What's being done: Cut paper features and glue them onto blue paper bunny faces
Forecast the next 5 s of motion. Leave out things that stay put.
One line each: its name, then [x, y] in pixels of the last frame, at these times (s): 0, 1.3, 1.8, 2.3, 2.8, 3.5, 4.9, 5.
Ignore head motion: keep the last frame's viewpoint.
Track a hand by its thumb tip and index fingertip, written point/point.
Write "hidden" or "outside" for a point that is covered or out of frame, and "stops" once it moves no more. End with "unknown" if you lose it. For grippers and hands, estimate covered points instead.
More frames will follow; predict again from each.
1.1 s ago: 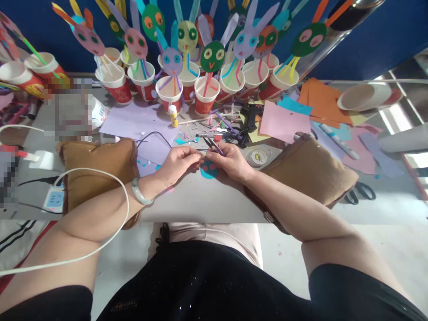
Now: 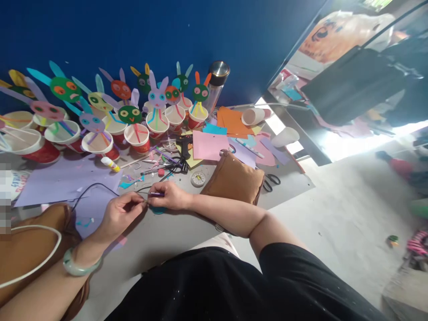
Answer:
purple-handled scissors: [154, 194] [263, 151] [229, 150] stops
brown cushion: [234, 181] [234, 181] [232, 195] [230, 197] [239, 180] stops
tiny paper cutout: [146, 202] [138, 198] [139, 195] [140, 194] [142, 196] [145, 199] stops
right hand: [147, 202]/[151, 200] [269, 154]/[269, 152] [247, 173]/[250, 170] [230, 173]/[233, 168] [165, 199]/[165, 195] [158, 192]/[161, 194] stops

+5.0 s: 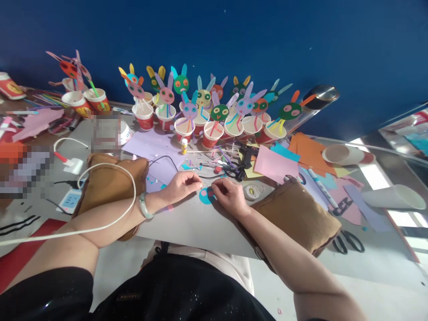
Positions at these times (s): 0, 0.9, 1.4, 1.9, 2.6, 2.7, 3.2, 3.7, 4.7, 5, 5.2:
blue paper bunny face: [206, 195] [206, 195] [206, 195] [206, 195] [206, 195] [206, 195] [206, 195] [205, 197] [197, 201] stops
tiny paper cutout: [203, 185] [207, 187] [206, 189] [210, 195] [207, 200] [208, 201] [207, 200] [208, 196] hidden hidden hidden
left hand: [203, 185]/[201, 187] [206, 187]/[204, 190] [205, 190]/[204, 191] [203, 192]/[202, 194] [197, 218]/[207, 207] stops
right hand: [213, 184]/[213, 188] [207, 187]/[207, 190] [209, 188]/[209, 191] [211, 194]/[214, 197] [210, 199]/[211, 204] [209, 199]/[211, 204] [210, 201]/[211, 205] [210, 195]/[214, 199] [188, 183]/[190, 184] [196, 179]/[195, 182] [208, 178]/[207, 179]

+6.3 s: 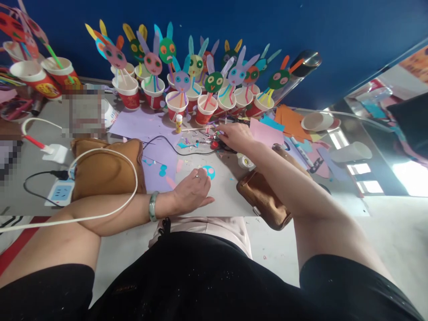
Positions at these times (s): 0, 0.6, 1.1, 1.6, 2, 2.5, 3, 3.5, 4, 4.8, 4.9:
thin pink paper strip: hidden [224, 122] [217, 172] [217, 172] [214, 171] [216, 171] [217, 171] [215, 169] [215, 170] [211, 168] [211, 169]
left hand: [213, 198]/[206, 177] [215, 199]/[212, 182] [221, 182]/[219, 171] [212, 164]/[215, 166] [213, 170]/[214, 171] [217, 168]/[214, 173] [220, 171]/[212, 176] [215, 166]/[212, 177] [215, 167]/[210, 178] [221, 172]/[209, 182] [221, 175]/[210, 184]
right hand: [219, 135]/[215, 131] [222, 131]/[225, 136] [218, 170]/[217, 179] [220, 171]/[217, 180] [215, 170]/[215, 180] [217, 171]/[219, 180] [221, 172]/[223, 177] [215, 174]/[214, 169] [215, 173]/[215, 170] [222, 171]/[221, 176] [232, 166]/[230, 170]

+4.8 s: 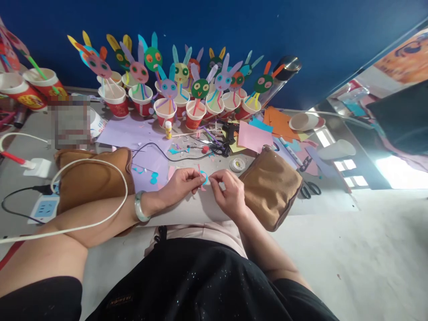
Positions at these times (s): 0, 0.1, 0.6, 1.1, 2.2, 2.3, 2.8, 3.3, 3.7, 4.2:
thin pink paper strip: [201, 174] [202, 175] [221, 181] [204, 177] stops
left hand: [211, 178]/[200, 188] [211, 181]/[201, 190] [207, 172]/[208, 159] [211, 178]/[205, 184] [200, 166]/[200, 174] [199, 163]/[202, 173] [205, 175]/[199, 182] [198, 167]/[200, 180] [206, 175]/[200, 183] [199, 168]/[201, 178]
right hand: [212, 177]/[211, 181] [222, 171]/[220, 175] [221, 170]/[223, 173] [206, 168]/[209, 174] [211, 169]/[214, 176] [210, 169]/[213, 177] [206, 172]/[208, 179] stops

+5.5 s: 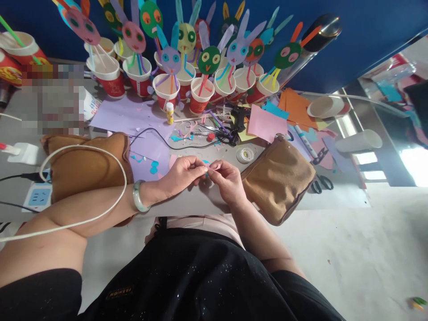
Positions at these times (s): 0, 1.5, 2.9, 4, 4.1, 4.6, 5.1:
left hand: [210, 168]/[205, 173] [208, 171]/[204, 176] [208, 211]/[206, 210] [209, 193]/[210, 181] [210, 194]/[209, 182] stops
right hand: [206, 169]/[211, 172] [207, 170]/[210, 175] [218, 211]/[217, 214] [224, 148]/[221, 146] [220, 145]/[219, 146] [221, 146]/[220, 146] [230, 138]/[234, 140]

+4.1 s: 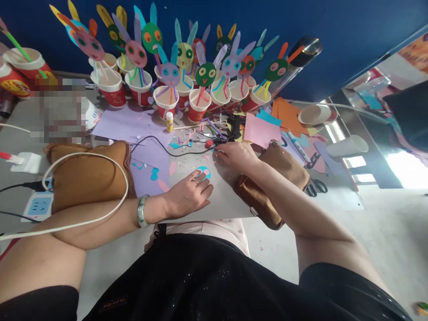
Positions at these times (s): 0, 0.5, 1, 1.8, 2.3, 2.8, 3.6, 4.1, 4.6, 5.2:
thin blue paper strip: hidden hidden [227, 145] [224, 149] [210, 167] [207, 164] [208, 169] [208, 166] [208, 167] [206, 157]
left hand: [209, 199]/[209, 188] [209, 196]/[207, 189] [208, 196]/[206, 189] [207, 196]/[205, 188] [214, 178]/[207, 176] [208, 167]/[204, 174] [204, 167]/[202, 176] [209, 173]/[203, 179] [206, 174]/[202, 180] [201, 161]/[203, 167]
right hand: [218, 151]/[217, 152] [219, 152]/[218, 152] [228, 145]/[231, 146] [224, 149]/[229, 149] [209, 171]/[215, 166] [215, 165]/[220, 161] [212, 168]/[215, 174] [210, 165]/[213, 173] [207, 168]/[213, 175] [211, 149]/[210, 150]

